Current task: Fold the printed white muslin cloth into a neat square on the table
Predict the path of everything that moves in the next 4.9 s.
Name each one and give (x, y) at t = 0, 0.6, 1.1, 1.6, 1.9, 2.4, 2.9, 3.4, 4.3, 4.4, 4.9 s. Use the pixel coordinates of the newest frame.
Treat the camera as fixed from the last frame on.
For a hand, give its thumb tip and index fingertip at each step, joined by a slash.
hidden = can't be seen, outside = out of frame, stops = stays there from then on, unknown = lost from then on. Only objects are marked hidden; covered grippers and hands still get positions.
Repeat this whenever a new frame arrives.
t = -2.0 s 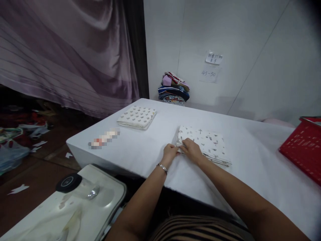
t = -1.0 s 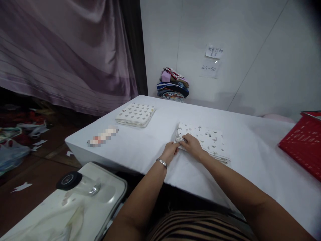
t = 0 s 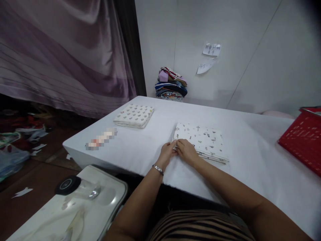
folded white muslin cloth with small mixed prints: (200, 141) (198, 139) (198, 139) (197, 139) (197, 139) (197, 139) (203, 133) (204, 98) (197, 122) stops
left hand: (178, 140)/(177, 144) (176, 141)/(170, 140) (176, 141)/(171, 140) (173, 141)/(170, 140) (173, 141)/(171, 140) (172, 141)/(170, 141) (177, 122)/(175, 123) (182, 100)/(182, 101) (186, 128)/(187, 127) (190, 129)/(191, 130) (192, 129)/(191, 132)
right hand: (178, 148)/(174, 144) (216, 162)/(210, 155) (228, 155)/(230, 161) (220, 155)/(227, 162) (220, 156)/(227, 164) (220, 155)/(221, 153) (235, 137)/(232, 131) (228, 109)/(225, 106) (213, 132)/(209, 132) (210, 132)/(206, 132) (210, 132)/(206, 134)

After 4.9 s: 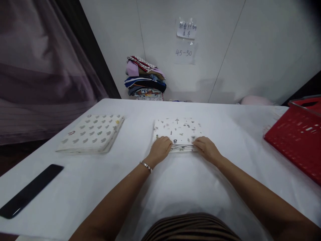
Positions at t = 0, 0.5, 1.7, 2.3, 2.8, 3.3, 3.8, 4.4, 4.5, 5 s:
left hand: (172, 145)/(172, 148) (173, 148)/(172, 149) (170, 149)/(171, 151) (173, 150)/(172, 148) (170, 146)/(170, 148) (174, 152)/(172, 148) (173, 147)/(172, 147) (174, 154)/(172, 149) (174, 152)/(172, 148) (172, 147)/(173, 145)
right hand: (195, 144)/(191, 145) (194, 147)/(191, 147) (197, 148)/(192, 147) (194, 149)/(193, 148) (195, 146)/(191, 145) (193, 150)/(191, 147) (193, 148)/(191, 146) (193, 151)/(191, 147) (193, 150)/(191, 147) (194, 147)/(192, 147)

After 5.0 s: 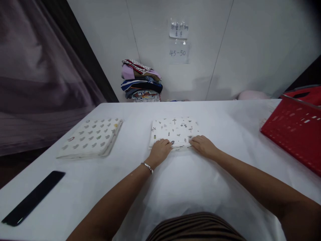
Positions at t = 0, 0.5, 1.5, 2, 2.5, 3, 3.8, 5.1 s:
left hand: (171, 146)/(171, 144) (170, 145)/(171, 144) (167, 148)/(171, 144) (164, 149)/(168, 146) (160, 150)/(163, 147) (153, 154)/(153, 147) (151, 149)/(155, 147) (154, 144)/(151, 140)
right hand: (192, 144)/(190, 144) (193, 143)/(188, 141) (205, 143)/(201, 138) (206, 146)/(200, 137) (190, 147)/(185, 140) (191, 148)/(185, 140) (191, 149)/(186, 141) (202, 139)/(207, 144)

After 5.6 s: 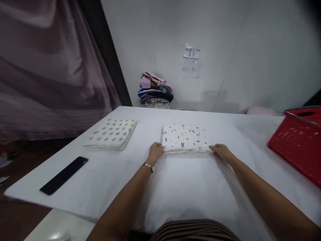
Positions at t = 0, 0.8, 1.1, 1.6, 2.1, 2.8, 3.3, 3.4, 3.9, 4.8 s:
left hand: (164, 147)/(162, 145) (164, 146)/(163, 141) (175, 149)/(173, 141) (175, 150)/(172, 142) (179, 137)/(175, 133) (177, 137)/(173, 131) (178, 148)/(179, 147) (178, 149)/(179, 148) stops
right hand: (209, 146)/(214, 152) (190, 151)/(189, 142) (189, 153)/(188, 144) (184, 133)/(186, 127) (185, 133)/(187, 128) (191, 131)/(193, 127) (195, 148)/(192, 148) stops

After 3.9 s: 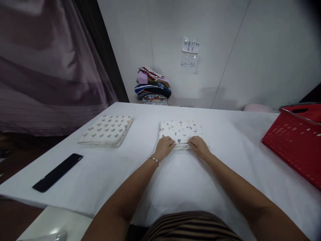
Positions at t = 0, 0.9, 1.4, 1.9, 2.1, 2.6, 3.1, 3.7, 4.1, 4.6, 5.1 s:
right hand: (189, 142)/(187, 144) (189, 144)/(187, 145) (189, 147)/(187, 147) (190, 147)/(187, 147) (190, 147)/(187, 147) (191, 146)/(188, 146) (191, 145)/(189, 144) (190, 149)/(188, 146) (191, 148)/(188, 145) (191, 144)/(188, 143) (191, 147)/(188, 144)

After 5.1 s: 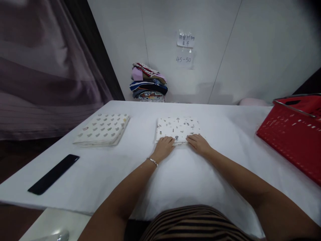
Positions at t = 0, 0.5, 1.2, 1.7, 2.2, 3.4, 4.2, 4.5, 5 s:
left hand: (174, 146)/(175, 141) (173, 144)/(175, 140) (170, 140)/(173, 139) (170, 143)/(174, 140) (168, 144)/(174, 140) (163, 145)/(165, 142) (163, 146)/(165, 143) (159, 142)/(161, 143) (159, 134)/(155, 134)
right hand: (189, 143)/(185, 140) (189, 142)/(185, 139) (189, 141)/(186, 138) (192, 142)/(188, 137) (204, 141)/(197, 136) (189, 145)/(184, 138) (171, 146)/(169, 139) (172, 147)/(167, 140) (172, 148)/(166, 143)

